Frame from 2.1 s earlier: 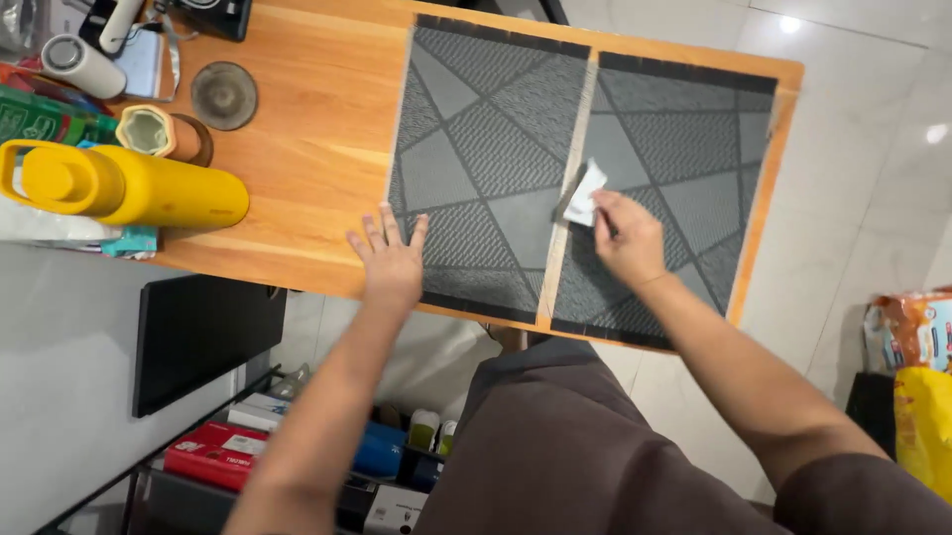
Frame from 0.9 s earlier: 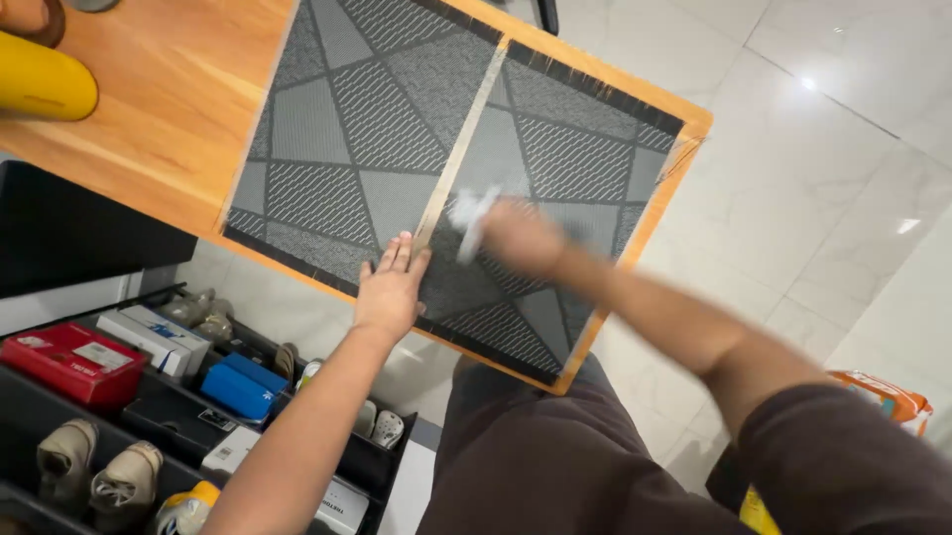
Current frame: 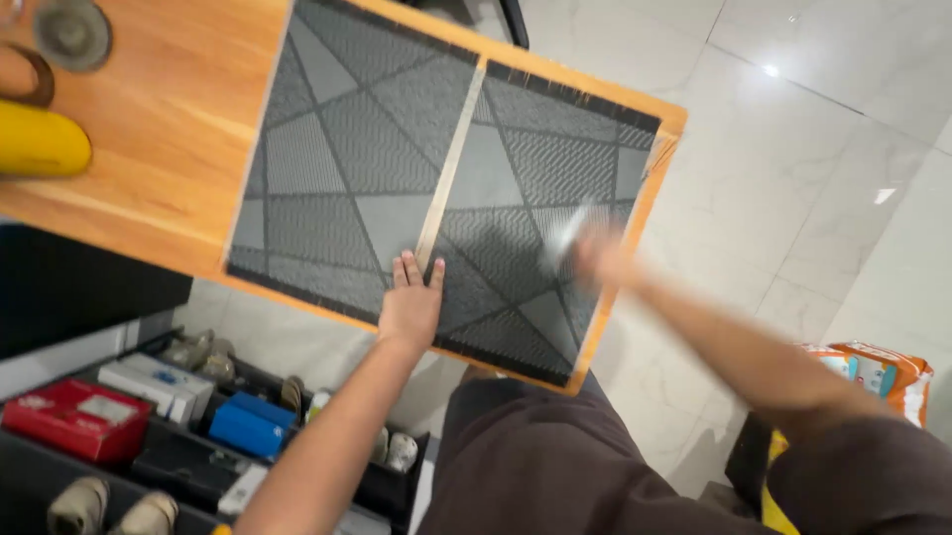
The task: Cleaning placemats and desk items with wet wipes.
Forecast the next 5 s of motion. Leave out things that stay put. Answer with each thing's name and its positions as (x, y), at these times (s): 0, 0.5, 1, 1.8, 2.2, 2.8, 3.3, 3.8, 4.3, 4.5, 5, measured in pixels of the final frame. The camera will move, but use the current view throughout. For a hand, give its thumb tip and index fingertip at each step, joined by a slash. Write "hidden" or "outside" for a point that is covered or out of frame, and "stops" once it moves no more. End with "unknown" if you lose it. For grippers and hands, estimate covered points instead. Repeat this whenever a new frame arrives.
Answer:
white wet wipe: (565, 235) (618, 159) (556, 104) (545, 298) (559, 263) (698, 254) (729, 148) outside outside outside (440, 7)
left hand: (419, 297)/(439, 256) (419, 297)/(439, 254) (418, 299)/(438, 255) (424, 299)/(441, 257) (418, 294)/(437, 256) (419, 300)/(433, 254) (529, 321)/(493, 282) (539, 243)/(442, 186) (533, 236)/(451, 174) (530, 233)/(452, 171) (528, 228)/(449, 160)
right hand: (619, 170)/(617, 178) (612, 208)/(614, 216) (545, 141)/(547, 143) (587, 223)/(585, 226) (565, 296)/(562, 290) (741, 266)/(729, 262) (763, 151)/(753, 145) outside outside outside (450, 1)/(455, 10)

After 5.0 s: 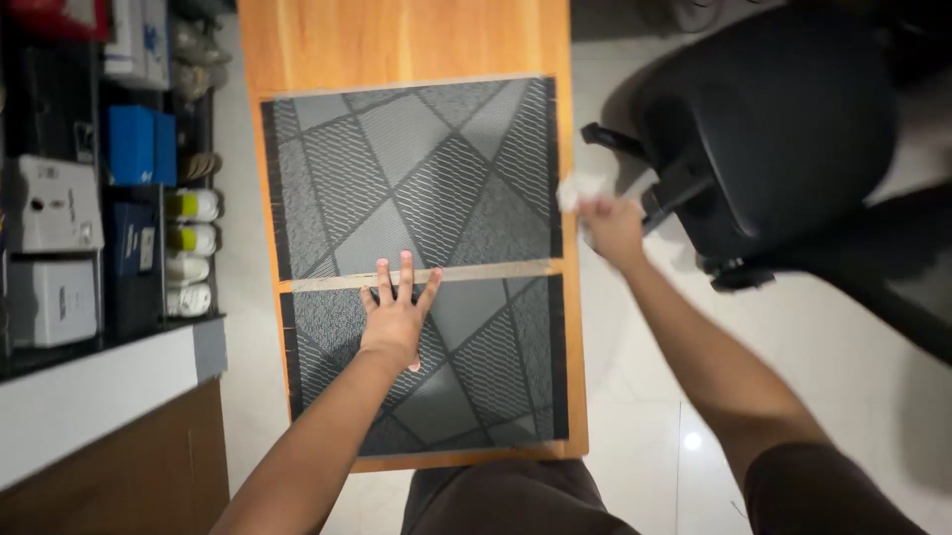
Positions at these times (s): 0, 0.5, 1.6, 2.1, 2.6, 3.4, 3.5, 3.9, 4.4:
white wet wipe: (580, 192) (595, 421) (371, 458) (363, 446) (299, 387) (273, 133) (281, 192) (263, 366) outside
left hand: (411, 368)/(440, 269) (412, 377)/(436, 275) (368, 462)/(381, 455) (359, 434)/(363, 434) (298, 387)/(301, 376) (271, 145)/(270, 137) (269, 200)/(275, 196) (260, 375)/(267, 366) outside
right hand: (583, 203)/(580, 209) (600, 437)/(594, 435) (385, 454)/(382, 446) (418, 449)/(420, 440) (345, 413)/(321, 353) (324, 367)/(318, 295) (323, 366)/(316, 294) (321, 402)/(325, 348) outside

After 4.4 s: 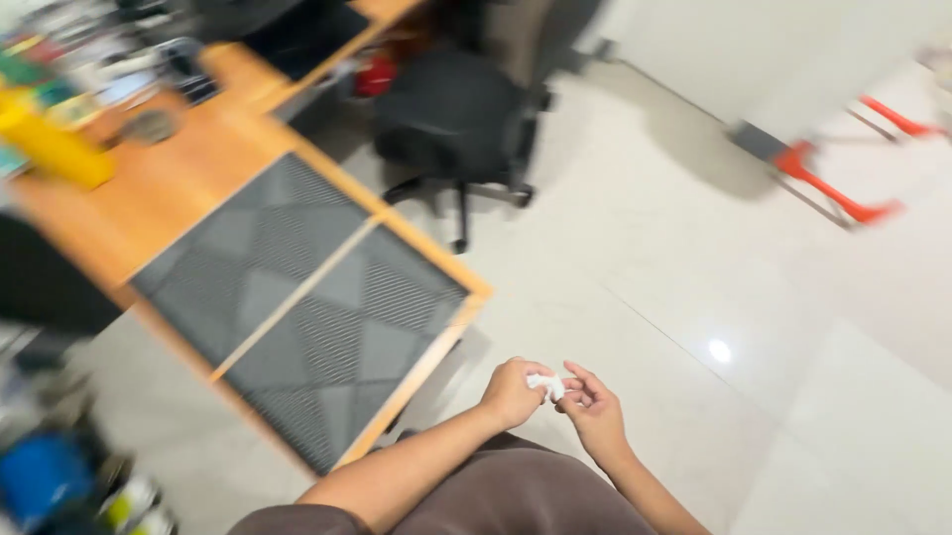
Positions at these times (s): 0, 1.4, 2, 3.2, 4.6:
white wet wipe: (546, 385) (946, 236) outside outside outside
left hand: (541, 388)/(547, 374) (944, 230)/(929, 228) outside outside outside
right hand: (557, 398)/(558, 373) outside outside outside outside

